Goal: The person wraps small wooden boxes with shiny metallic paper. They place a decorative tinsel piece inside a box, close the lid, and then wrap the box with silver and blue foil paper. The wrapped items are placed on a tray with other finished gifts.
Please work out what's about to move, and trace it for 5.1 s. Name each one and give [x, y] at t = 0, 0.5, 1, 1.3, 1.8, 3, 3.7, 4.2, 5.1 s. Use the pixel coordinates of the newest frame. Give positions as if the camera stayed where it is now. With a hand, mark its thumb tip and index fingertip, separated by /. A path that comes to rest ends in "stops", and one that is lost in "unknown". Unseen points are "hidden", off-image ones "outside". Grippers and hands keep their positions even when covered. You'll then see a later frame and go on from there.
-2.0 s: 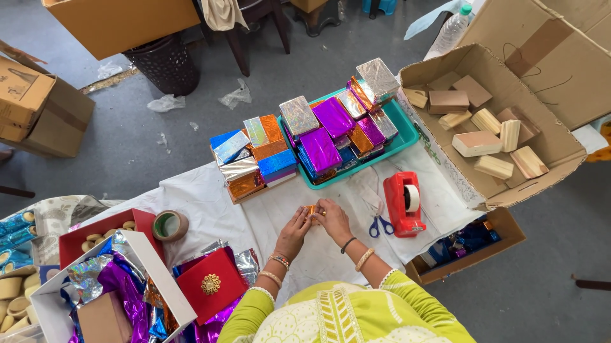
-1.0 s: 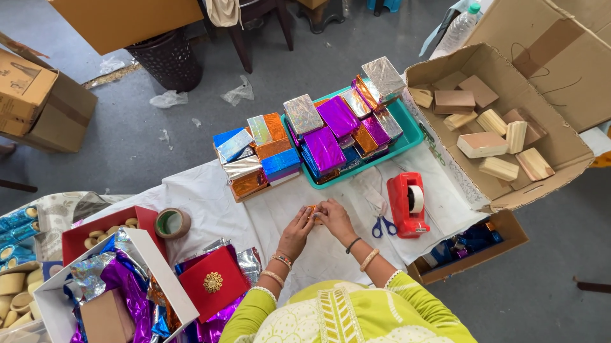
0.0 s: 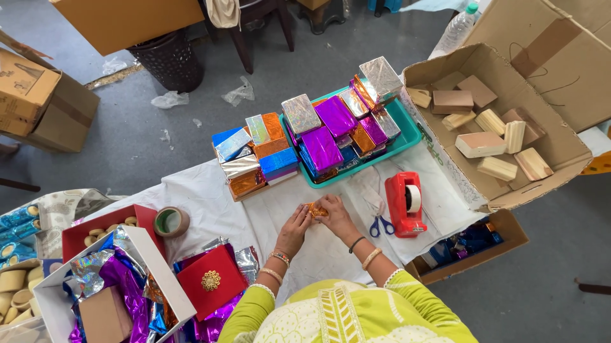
orange foil-wrapped box: [317, 212] [319, 228] [318, 243] [334, 227] [389, 148] [389, 130] stops
small wooden box with hinged lid: [480, 144] [480, 144] [480, 144] [480, 144] [480, 144] [480, 144] [480, 144] [482, 146] [346, 219]
left hand: [303, 224]/[309, 212] [313, 254]/[315, 242] [310, 251]/[299, 242] [311, 252]/[307, 245] [307, 274]/[306, 256] [306, 279]/[305, 259] [306, 278]/[304, 259] [309, 277]/[306, 260] [309, 271]/[305, 257]
right hand: [316, 219]/[317, 206] [335, 224]/[333, 225] [330, 243]/[326, 240] [349, 232]/[344, 221] [403, 154]/[399, 145] [410, 124]/[402, 125] [473, 133]/[478, 138] [480, 148]/[489, 159] [349, 232]/[352, 210]

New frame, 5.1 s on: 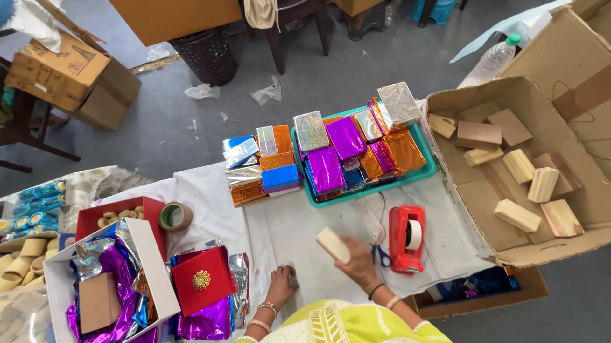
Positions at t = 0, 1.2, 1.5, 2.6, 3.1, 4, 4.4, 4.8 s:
small wooden box with hinged lid: [333, 245] [302, 259] [300, 259] [297, 264] [299, 267] [308, 266] stops
left hand: [295, 288]/[293, 272] [309, 280]/[285, 249] [298, 281]/[286, 246] [299, 285]/[282, 248] [300, 284]/[289, 247] [315, 277]/[300, 244] stops
right hand: [338, 258]/[345, 235] [318, 266]/[314, 238] [313, 271]/[301, 237] [314, 269]/[294, 247] [316, 275]/[299, 245] [316, 284]/[314, 252] [320, 290]/[318, 259] [316, 286]/[317, 257]

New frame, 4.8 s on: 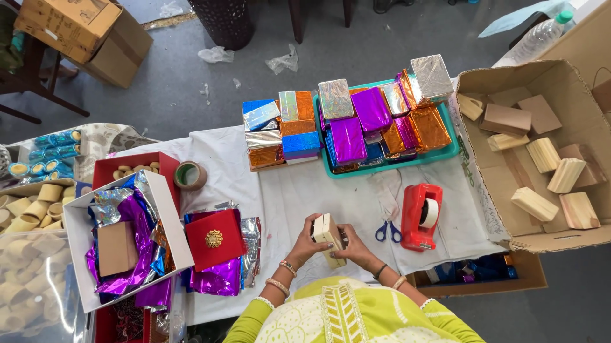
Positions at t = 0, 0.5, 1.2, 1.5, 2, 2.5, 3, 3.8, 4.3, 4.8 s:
small wooden box with hinged lid: [328, 238] [328, 227] [316, 230] [321, 225] [318, 223] stops
small white wiping cloth: [387, 195] [387, 195] [387, 195] [387, 195] [387, 195] [387, 195] [387, 195] [380, 187] [318, 226] [312, 232]
left hand: [332, 246]/[321, 215] [326, 235]/[318, 215] [313, 220]/[315, 210] [318, 244]/[307, 210] [312, 242]/[309, 210] [313, 240]/[310, 210] [307, 212]/[304, 207] [302, 218]/[301, 207] stops
right hand: [331, 255]/[334, 227] [328, 236]/[342, 218] [327, 242]/[321, 204] [327, 240]/[318, 204] [324, 239]/[318, 205] [328, 238]/[320, 203] [326, 241]/[322, 196] [381, 197]/[374, 190] [309, 240]/[305, 224] [306, 243]/[303, 231]

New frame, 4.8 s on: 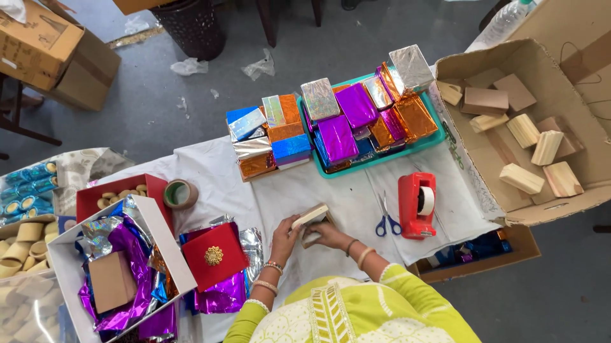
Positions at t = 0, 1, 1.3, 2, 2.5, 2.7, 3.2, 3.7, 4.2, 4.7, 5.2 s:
small white wiping cloth: [312, 235] [334, 210] [323, 225] [373, 195] [371, 200] stops
white cardboard box of foil sheets: [121, 270] [121, 270] [121, 270] [121, 270] [121, 270] [121, 270] [121, 270] [121, 261] [96, 294] outside outside
left hand: [300, 224]/[299, 214] [301, 225]/[298, 216] [300, 221]/[297, 214] [297, 216]/[294, 210] [289, 221]/[283, 211] [269, 250]/[270, 245] [130, 291]/[128, 290] [150, 298]/[151, 309] [145, 330]/[154, 321] outside outside
right hand: [308, 247]/[304, 236] [331, 206]/[335, 210] [323, 236]/[321, 219] [370, 207]/[371, 195] [330, 235]/[332, 215] [332, 235]/[333, 215] [330, 233]/[331, 216] stops

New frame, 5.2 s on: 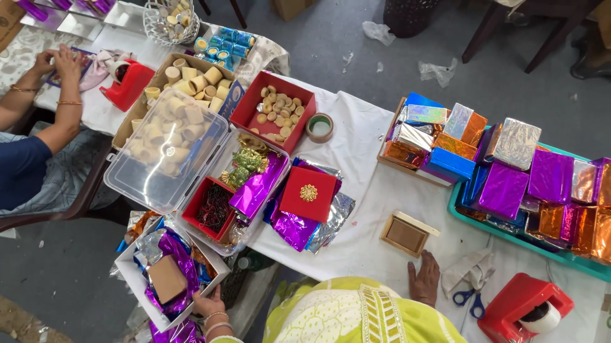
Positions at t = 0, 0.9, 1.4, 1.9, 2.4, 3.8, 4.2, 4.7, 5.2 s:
white cardboard box of foil sheets: [170, 272] [164, 261] [164, 261] [164, 261] hidden hidden hidden hidden hidden
green and gold tinsel pouch: [245, 164] [256, 157] [219, 154] [258, 157] [379, 233] [425, 255] [425, 256] [428, 258] [431, 254]
left hand: [193, 286]/[198, 287] [269, 174]/[264, 148] [203, 140]/[205, 139] [246, 153]/[248, 143] [380, 228]/[382, 216] [422, 264]/[430, 260] [420, 243]/[427, 243] [447, 249]/[436, 252] [461, 253]/[448, 252]
right hand: [410, 263]/[423, 250] [413, 263]/[426, 251] [414, 264]/[426, 252] [413, 267]/[425, 254] [427, 265]/[426, 260] [455, 265]/[461, 262] [472, 273]/[478, 273] [451, 273]/[460, 267] [436, 269]/[452, 261]

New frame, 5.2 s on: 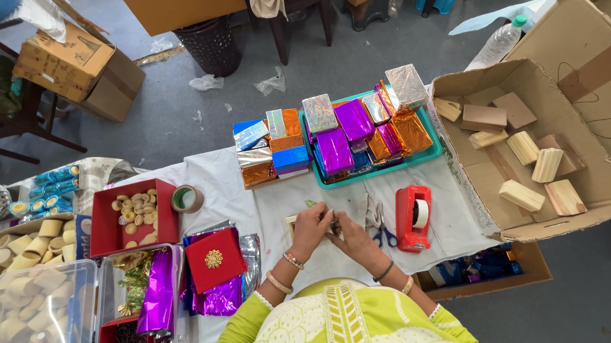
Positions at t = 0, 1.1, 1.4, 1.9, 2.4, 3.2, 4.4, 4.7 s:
green and gold tinsel pouch: [330, 223] [341, 215] [346, 210] [347, 220] [325, 239] [311, 256] [324, 241] [326, 229]
left hand: [332, 210]/[326, 217] [330, 222]/[335, 209] [328, 218]/[329, 212] [335, 216]/[334, 214] [305, 240]/[302, 239] [302, 247]/[301, 243] [306, 230]/[310, 222] [298, 221]/[300, 215]
right hand: [327, 236]/[333, 221] [361, 216]/[355, 208] [368, 219]/[364, 208] [356, 228]/[347, 222] [341, 241]/[336, 237] [330, 247]/[331, 247] [320, 232]/[322, 228] [330, 220]/[329, 220]

